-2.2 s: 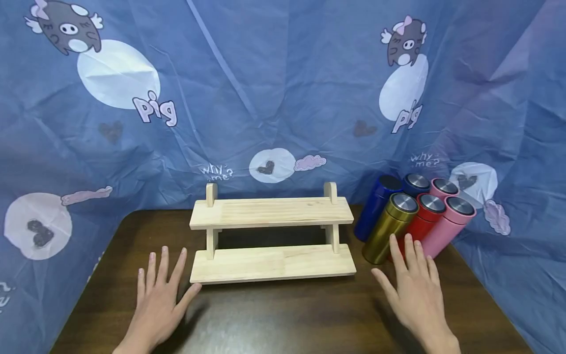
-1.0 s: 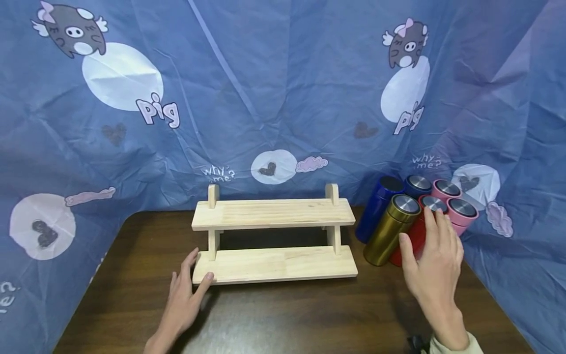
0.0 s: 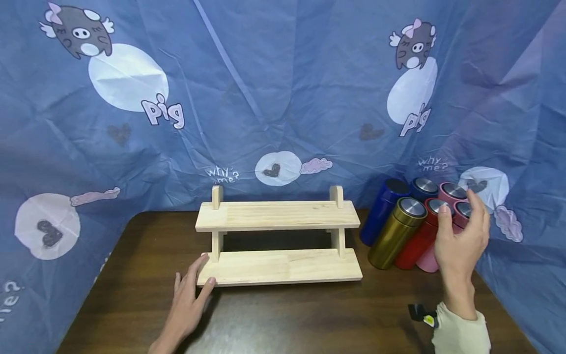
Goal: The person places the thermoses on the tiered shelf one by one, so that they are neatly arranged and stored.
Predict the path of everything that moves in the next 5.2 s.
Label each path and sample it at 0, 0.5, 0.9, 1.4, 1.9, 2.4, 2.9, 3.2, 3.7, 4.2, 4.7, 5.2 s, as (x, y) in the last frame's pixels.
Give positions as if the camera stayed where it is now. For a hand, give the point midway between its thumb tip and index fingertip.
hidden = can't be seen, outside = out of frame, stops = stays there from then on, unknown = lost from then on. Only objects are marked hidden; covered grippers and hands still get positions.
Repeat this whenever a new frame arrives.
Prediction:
pink thermos: (444, 239) (444, 239) (437, 237) (441, 236) (444, 235) (443, 235) (444, 235) (444, 236) (458, 234) (467, 239) (406, 230) (358, 227)
right hand: (444, 198) (449, 200) (457, 204) (459, 208) (459, 208) (455, 208) (454, 210) (460, 209) (484, 207) (502, 209) (471, 209) (420, 213)

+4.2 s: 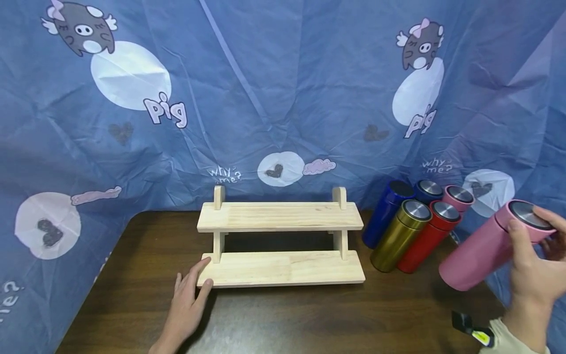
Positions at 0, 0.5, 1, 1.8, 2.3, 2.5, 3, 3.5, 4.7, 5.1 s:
pink thermos: (493, 247) (463, 249) (414, 248) (358, 237) (324, 220) (313, 211) (284, 195) (260, 180) (239, 179) (234, 179)
right hand: (510, 213) (479, 212) (426, 216) (364, 203) (328, 182) (315, 174) (283, 153) (257, 139) (233, 143) (225, 144)

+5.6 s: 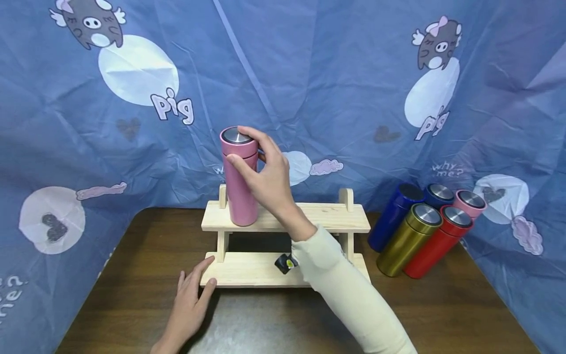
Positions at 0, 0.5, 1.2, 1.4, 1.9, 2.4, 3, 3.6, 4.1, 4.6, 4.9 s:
right hand: (234, 144) (234, 142) (249, 145) (257, 150) (275, 165) (295, 184) (333, 199) (364, 204) (390, 205) (407, 204) (421, 203)

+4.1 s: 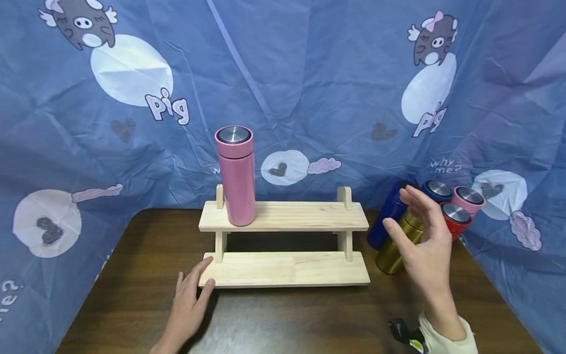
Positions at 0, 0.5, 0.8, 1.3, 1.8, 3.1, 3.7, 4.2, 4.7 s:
red thermos: (453, 222) (453, 222) (453, 222) (453, 222) (453, 222) (453, 222) (453, 222) (453, 222) (439, 239)
right hand: (388, 204) (405, 202) (419, 200) (438, 198) (453, 199) (446, 215) (444, 216) stops

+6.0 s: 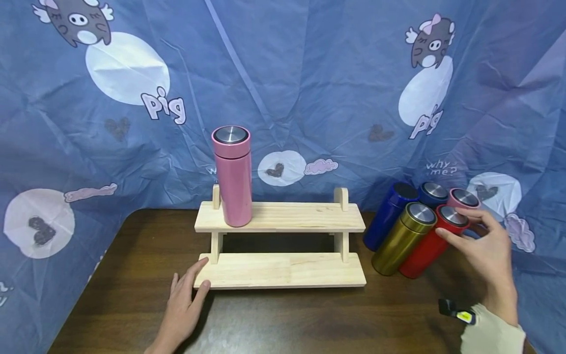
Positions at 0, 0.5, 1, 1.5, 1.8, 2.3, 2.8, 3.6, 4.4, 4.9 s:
red thermos: (433, 242) (444, 242) (457, 237) (465, 236) (465, 237) (454, 238) (438, 238) (413, 241) (390, 240) (375, 235)
right hand: (436, 217) (449, 214) (468, 208) (481, 209) (482, 210) (470, 208) (455, 208) (427, 213) (401, 214) (385, 206)

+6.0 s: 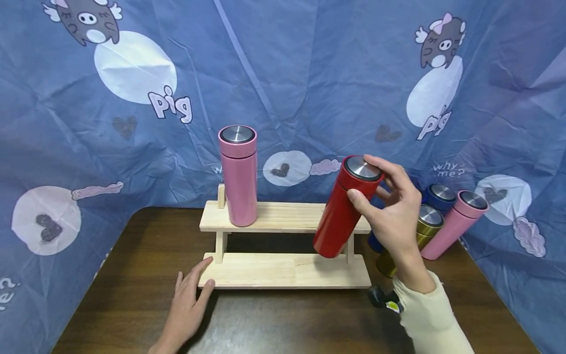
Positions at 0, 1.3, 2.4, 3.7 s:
red thermos: (347, 206) (308, 181) (300, 177) (300, 177)
right hand: (352, 175) (310, 151) (299, 143) (308, 143)

